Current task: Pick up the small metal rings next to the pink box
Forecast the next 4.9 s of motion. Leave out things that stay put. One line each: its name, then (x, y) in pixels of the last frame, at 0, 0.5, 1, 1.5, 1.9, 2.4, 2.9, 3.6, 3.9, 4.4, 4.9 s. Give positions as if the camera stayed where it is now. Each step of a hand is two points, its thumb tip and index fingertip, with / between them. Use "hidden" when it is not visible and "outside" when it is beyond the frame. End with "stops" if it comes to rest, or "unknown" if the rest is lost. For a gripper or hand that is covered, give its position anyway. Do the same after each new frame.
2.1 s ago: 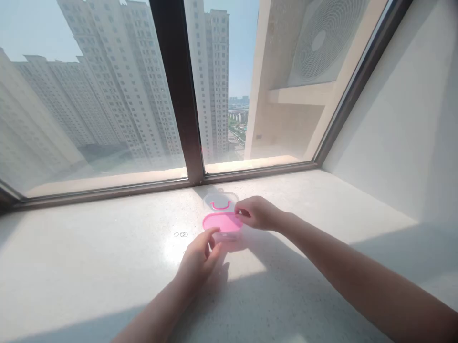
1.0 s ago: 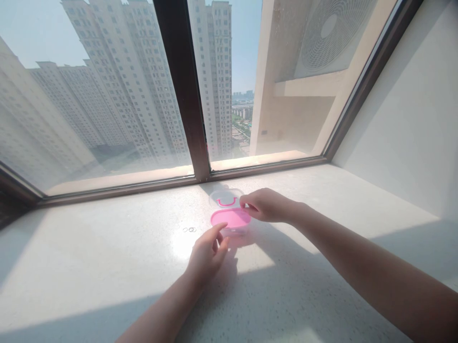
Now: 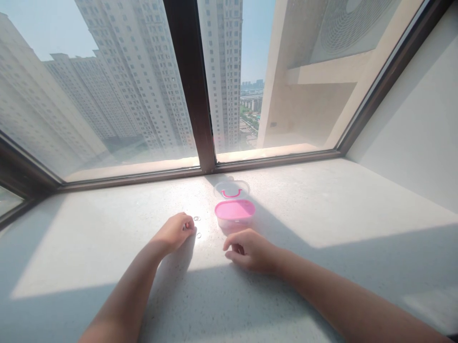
small metal ring: (201, 226) (208, 230) (224, 242) (225, 245) hidden hidden hidden (231, 232) stops
small metal ring: (195, 218) (195, 218) (195, 218) (195, 218) (195, 218) (197, 219) (199, 219) (227, 231) (226, 231) hidden hidden
left hand: (194, 229)/(193, 235) (208, 231)/(206, 233) (230, 250)/(222, 243) (229, 253)/(226, 239) (195, 217)/(198, 218) (198, 217)/(202, 221) (200, 217)/(201, 220) (227, 231)/(230, 233) (227, 233)/(228, 231) (228, 252)/(232, 256) (229, 246)/(231, 250)
right hand: (230, 256)/(226, 256) (228, 249)/(223, 244) (230, 250)/(231, 252) (231, 251)/(236, 259) (233, 251)/(233, 260) (234, 251)/(234, 259) (233, 249)/(235, 256) (231, 234)/(233, 243) (232, 235)/(235, 243) stops

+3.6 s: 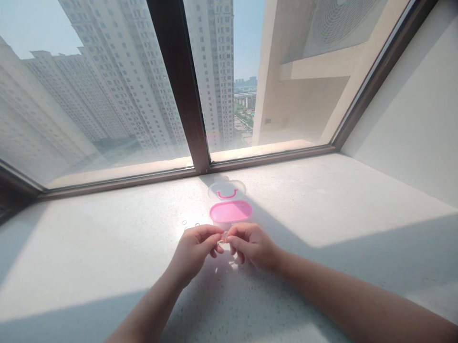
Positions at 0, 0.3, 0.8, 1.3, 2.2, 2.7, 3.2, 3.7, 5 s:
left hand: (223, 235)/(226, 237) (223, 237)/(224, 235) (225, 257)/(229, 260) (225, 250)/(228, 254) (232, 246)/(230, 260) (230, 236)/(225, 242) (230, 237)/(226, 242) (233, 244)/(232, 254) (231, 236)/(227, 245)

